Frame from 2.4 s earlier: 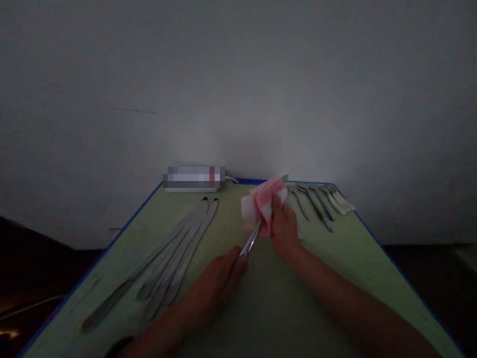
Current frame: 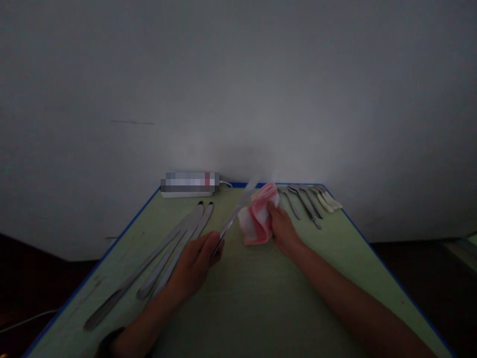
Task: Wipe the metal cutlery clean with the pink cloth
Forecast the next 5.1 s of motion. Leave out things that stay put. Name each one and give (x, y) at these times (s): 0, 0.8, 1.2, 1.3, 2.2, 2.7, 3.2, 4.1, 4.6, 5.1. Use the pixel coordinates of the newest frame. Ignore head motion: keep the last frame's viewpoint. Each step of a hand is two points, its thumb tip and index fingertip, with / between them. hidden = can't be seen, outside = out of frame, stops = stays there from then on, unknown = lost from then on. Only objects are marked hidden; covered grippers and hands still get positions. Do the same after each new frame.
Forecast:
pink and white striped cloth: (259, 214) (259, 234) (253, 239) (253, 240) (240, 245) (235, 229) (247, 241) (245, 194) (246, 190) (230, 204)
steel table knife: (233, 217) (279, 212) (273, 210) (275, 209) stops
steel table knife: (195, 237) (195, 237) (195, 237) (195, 237) (195, 237) (190, 244) (201, 237) (223, 214) (232, 207) (242, 208)
left hand: (221, 234)/(217, 257) (260, 242)/(263, 239) (252, 248)/(252, 251) (252, 248)/(252, 251) (177, 236)/(167, 237) (190, 256)/(185, 255) (204, 241)/(206, 238) (227, 226)/(232, 222) (228, 226)/(232, 222) (238, 231)/(241, 239)
right hand: (269, 204)/(263, 215) (270, 205)/(273, 207) (271, 205)/(270, 205) (273, 204)/(273, 207) (237, 240)/(244, 219) (230, 251)/(235, 242) (236, 226)/(249, 230) (260, 184)/(259, 184) (269, 178)/(245, 178) (242, 197)/(236, 208)

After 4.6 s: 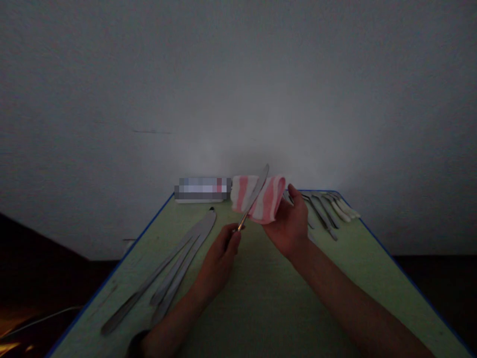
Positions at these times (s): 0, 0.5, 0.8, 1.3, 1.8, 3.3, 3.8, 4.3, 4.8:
pink and white striped cloth: (259, 198) (242, 212) (262, 199) (238, 223) hidden (260, 208) (257, 211) (255, 213) (247, 216)
steel table knife: (245, 216) (256, 218) (266, 223) (252, 215) (278, 220) (266, 223) (268, 225) (267, 222) (261, 214)
left hand: (240, 235)/(244, 230) (251, 241)/(253, 249) (256, 254)/(264, 259) (249, 243)/(245, 257) (256, 250)/(258, 261) (252, 245)/(253, 257) (250, 243)/(251, 256) (259, 259)/(264, 274) (256, 249)/(249, 274)
right hand: (283, 187)/(258, 186) (254, 206)/(248, 216) (272, 187)/(260, 194) (251, 213)/(246, 222) unknown

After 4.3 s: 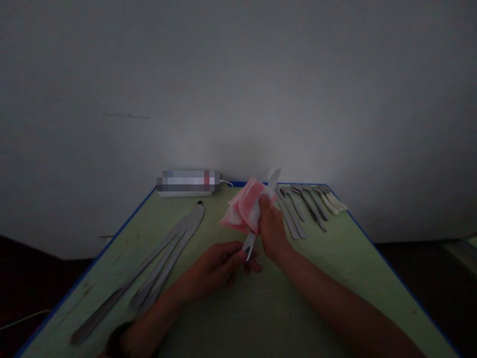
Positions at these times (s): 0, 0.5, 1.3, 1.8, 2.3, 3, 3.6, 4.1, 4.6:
pink and white striped cloth: (246, 207) (238, 210) (231, 224) (268, 185) (262, 164) (247, 172) (243, 168) (248, 165) (241, 214)
steel table knife: (259, 216) (253, 207) (243, 219) (250, 220) (251, 181) (244, 180) (244, 175) (245, 174) (257, 191)
left hand: (250, 254)/(255, 268) (246, 243)/(240, 268) (234, 242)/(232, 258) (229, 237)/(222, 262) (237, 197)/(230, 212) (229, 195)/(225, 211) (234, 188)/(232, 204) (234, 185)/(231, 205) unknown
right hand: (266, 193)/(263, 217) (254, 198)/(251, 221) (239, 215)/(240, 240) (282, 177)/(271, 192) (277, 150)/(266, 166) (260, 160)/(256, 179) (258, 156)/(253, 178) (265, 154)/(257, 179) (242, 195)/(248, 201)

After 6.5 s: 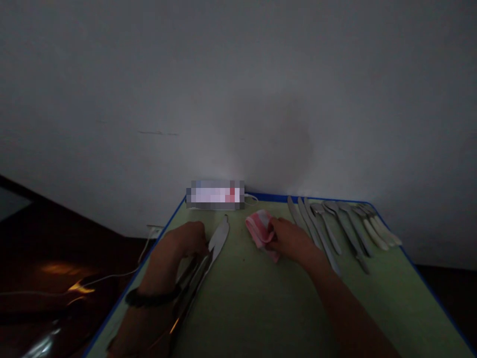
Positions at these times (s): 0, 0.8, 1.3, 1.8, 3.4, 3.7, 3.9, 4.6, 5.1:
pink and white striped cloth: (262, 231) (269, 229) (271, 196) hidden (329, 179) (268, 201) (271, 200) (289, 190) (305, 186)
steel table knife: (194, 264) (211, 237) (248, 230) (249, 244) (297, 229) (275, 210) (283, 211) (283, 212) (287, 229)
left hand: (205, 254)/(202, 253) (225, 223)/(225, 228) (258, 215)/(258, 214) (268, 234)/(261, 239) (279, 251)/(267, 273) (273, 234)/(269, 246) (274, 243)/(272, 256) (264, 237)/(255, 258) (270, 265)/(252, 283)
right hand: (271, 245)/(270, 234) (278, 208)/(280, 211) (296, 187)/(274, 195) unknown

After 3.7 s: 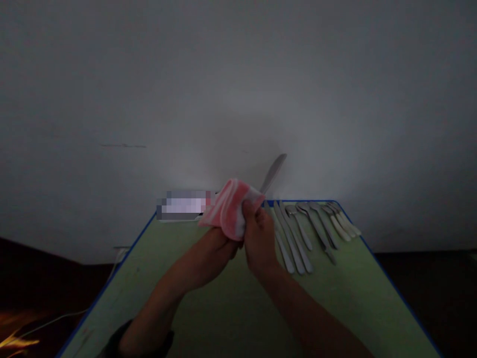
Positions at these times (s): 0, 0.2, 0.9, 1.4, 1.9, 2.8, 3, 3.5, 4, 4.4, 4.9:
pink and white striped cloth: (233, 207) (235, 205) (252, 195) (267, 191) (239, 205) (221, 223) (240, 216) (241, 241) (276, 218) (237, 303) (237, 303)
steel table knife: (245, 215) (250, 215) (251, 216) (254, 232) (249, 218) (235, 222) (247, 230) (248, 240) (250, 252) (243, 240) (265, 247)
left hand: (243, 238)/(240, 251) (241, 246)/(241, 260) (233, 242)/(224, 263) (237, 267)/(221, 289) (241, 236)/(228, 260) (223, 252)/(223, 260) (239, 259)/(228, 277) unknown
right hand: (250, 201)/(241, 215) (258, 200)/(244, 211) (271, 196)/(258, 209) (286, 186)/(273, 192) (260, 199)/(248, 210) (236, 218)/(229, 234) (261, 207)/(252, 219) (254, 234)/(245, 246) (291, 214)/(277, 221) (247, 263)/(245, 251) (258, 246)/(264, 246)

